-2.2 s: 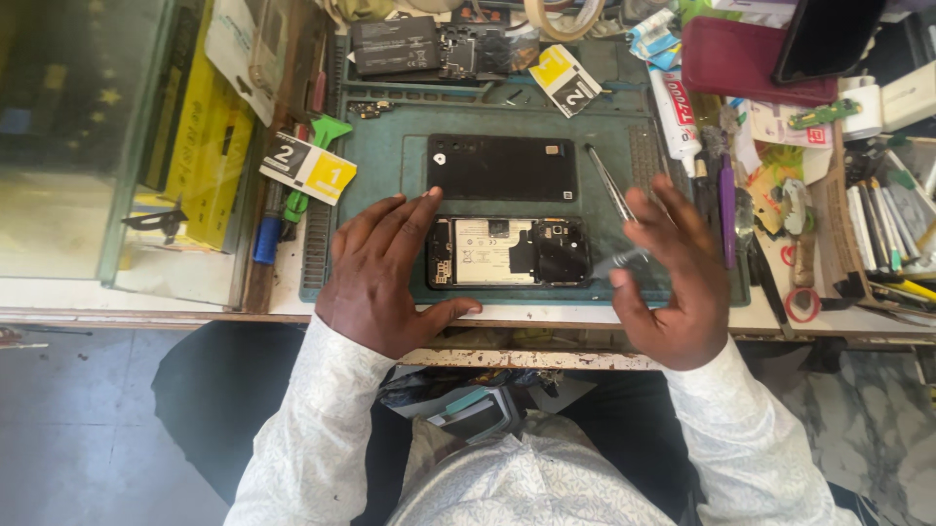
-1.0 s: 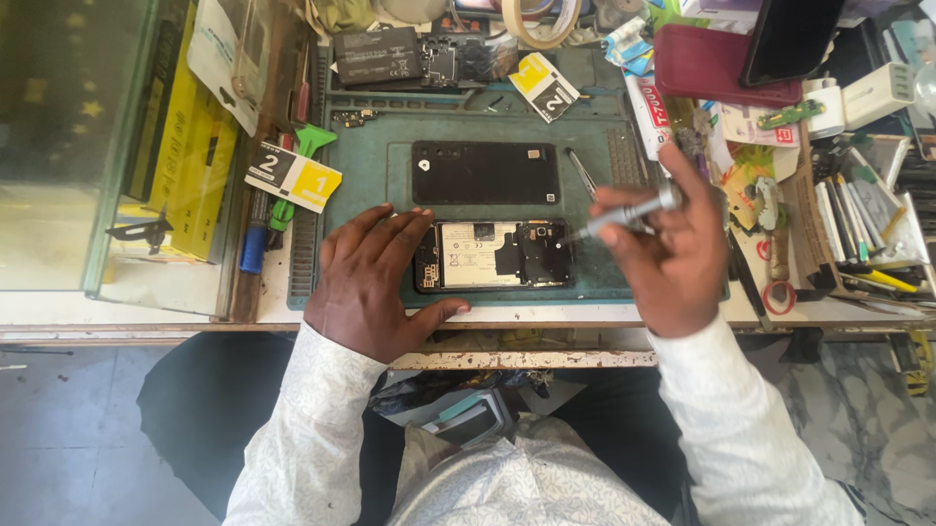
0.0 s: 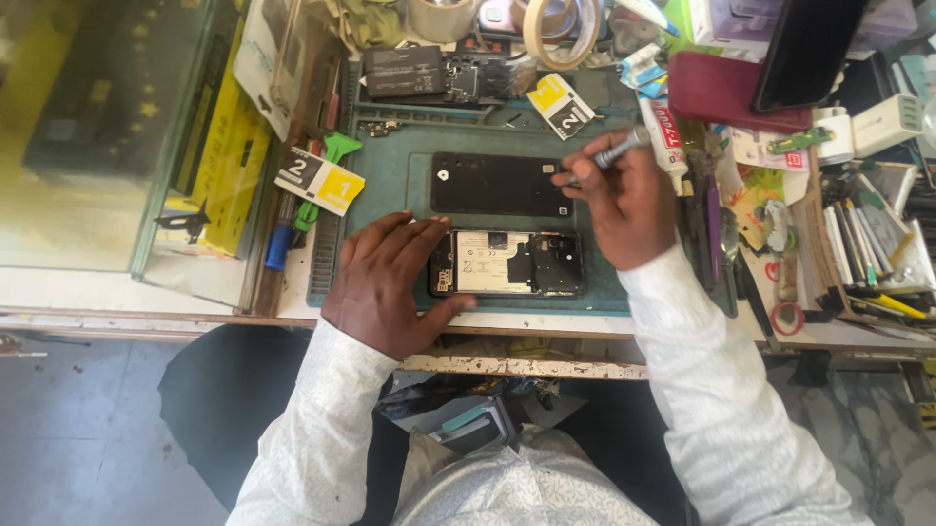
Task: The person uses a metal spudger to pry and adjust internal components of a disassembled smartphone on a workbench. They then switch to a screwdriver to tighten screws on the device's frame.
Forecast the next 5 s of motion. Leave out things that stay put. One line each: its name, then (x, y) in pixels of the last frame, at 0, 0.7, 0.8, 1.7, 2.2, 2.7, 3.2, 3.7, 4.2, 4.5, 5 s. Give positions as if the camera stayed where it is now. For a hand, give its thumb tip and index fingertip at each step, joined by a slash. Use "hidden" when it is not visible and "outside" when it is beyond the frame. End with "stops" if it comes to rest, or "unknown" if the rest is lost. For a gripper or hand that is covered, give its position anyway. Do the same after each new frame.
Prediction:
grey precision screwdriver: (608, 155) (639, 229) (640, 228) (616, 235) (617, 234) (616, 234) (616, 236) (615, 235) (617, 234) (614, 233) (626, 232)
right hand: (581, 163)/(592, 148) (609, 243)/(664, 187) (608, 243)/(659, 189) (594, 245)/(621, 191) (640, 246)/(622, 193) (630, 241)/(624, 188) (629, 241)/(631, 184) (628, 240)/(630, 188) (635, 242)/(631, 188) (641, 247)/(631, 186) (621, 248)/(649, 178)

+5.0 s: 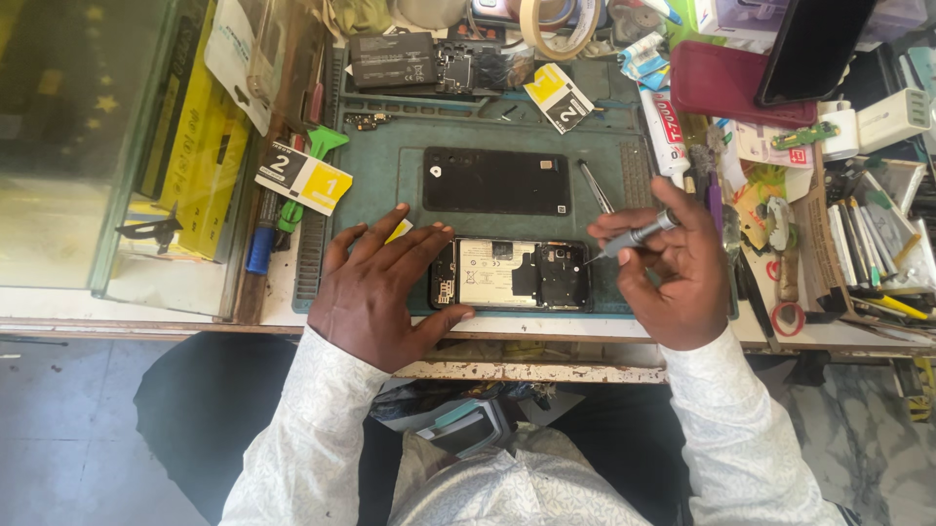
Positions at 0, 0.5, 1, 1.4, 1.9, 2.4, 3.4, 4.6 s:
grey precision screwdriver: (630, 238) (639, 170) (599, 141) (624, 168) (627, 213) (626, 213) (618, 225) (626, 216)
right hand: (624, 255)/(657, 183) (605, 187)/(625, 155) (578, 143)/(586, 140) (597, 188)/(615, 148) (599, 227)/(644, 167) (598, 231)/(645, 171) (597, 241)/(623, 192) (604, 228)/(631, 166)

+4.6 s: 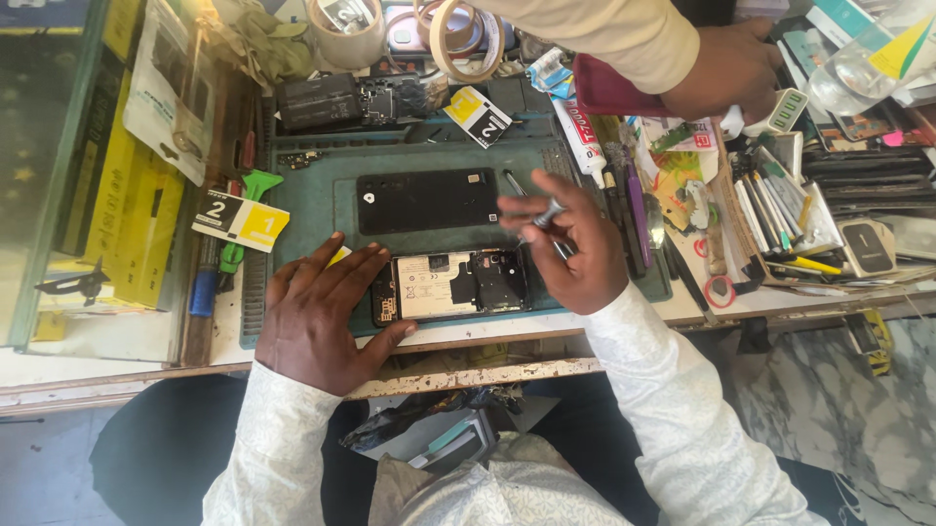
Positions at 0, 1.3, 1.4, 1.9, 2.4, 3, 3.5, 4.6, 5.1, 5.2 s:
grey precision screwdriver: (543, 219) (514, 217) (518, 218) (537, 223) (535, 225) (530, 228) (540, 222) (524, 162) (526, 213) (525, 212)
left hand: (409, 325)/(379, 249) (513, 376)/(512, 220) (561, 391)/(625, 219) (423, 272)/(415, 163) (369, 262)/(342, 185) (353, 252)/(334, 194) (350, 250)/(338, 207) (354, 252)/(342, 222) (360, 259)/(351, 230) (361, 258)/(352, 231)
right hand: (526, 232)/(537, 173) (514, 245)/(524, 180) (519, 233)/(524, 177) (530, 239)/(528, 184) (537, 230)/(532, 181) (548, 231)/(533, 178) (534, 238)/(546, 172) (503, 176)/(509, 160) (510, 228)/(532, 166) (507, 228)/(530, 168)

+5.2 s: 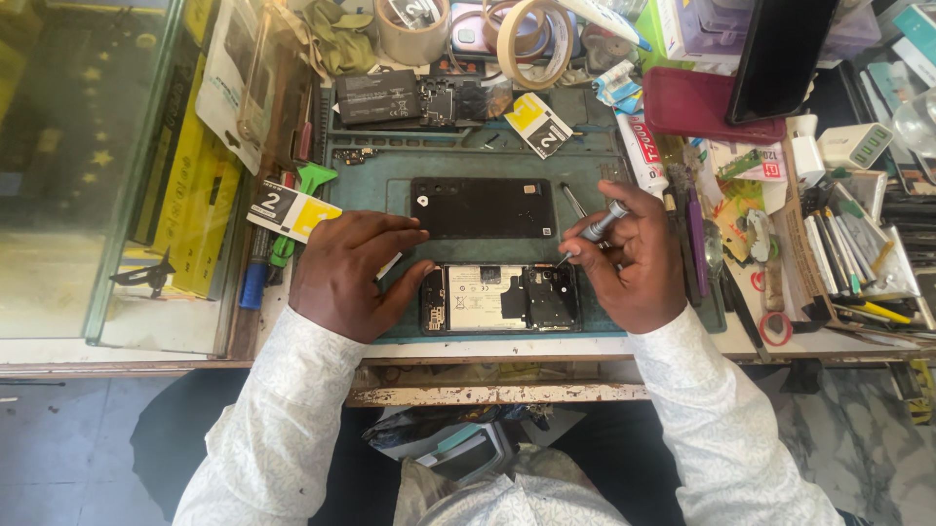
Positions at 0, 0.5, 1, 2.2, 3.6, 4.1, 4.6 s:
grey precision screwdriver: (595, 231) (597, 238) (589, 244) (596, 241) (593, 240) (596, 232) (607, 186)
right hand: (574, 245)/(606, 186) (574, 250)/(592, 200) (593, 240)/(596, 193) (594, 251)/(594, 186) (594, 239)/(594, 192) (580, 247)/(634, 165) (582, 199)/(600, 174)

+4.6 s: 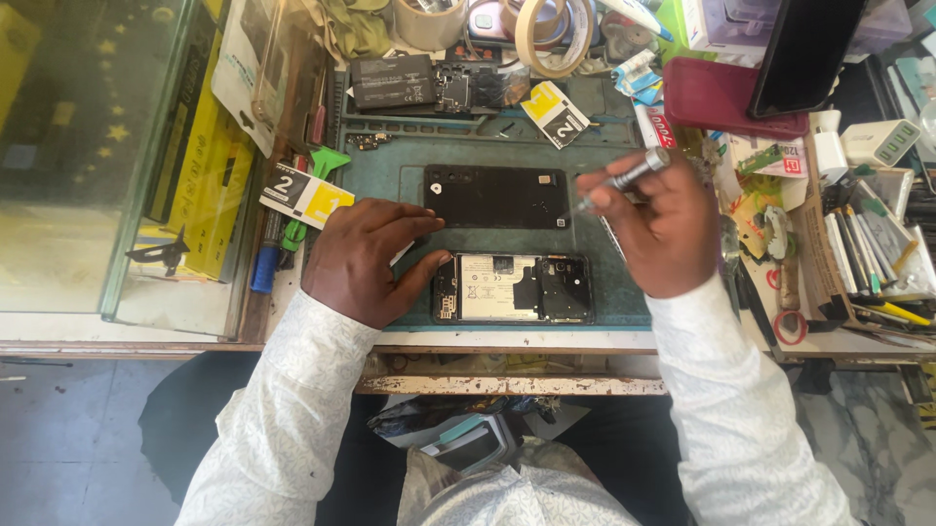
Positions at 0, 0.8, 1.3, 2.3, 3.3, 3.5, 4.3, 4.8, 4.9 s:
grey precision screwdriver: (624, 178) (630, 197) (616, 238) (601, 246) (598, 247) (599, 250) (605, 249) (606, 195) (606, 183)
right hand: (599, 191)/(618, 166) (607, 212)/(642, 165) (591, 252)/(622, 198) (627, 254)/(615, 186) (603, 252)/(602, 199) (603, 252)/(599, 203) (603, 269)/(619, 195) (588, 209)/(605, 178) (588, 192)/(603, 174)

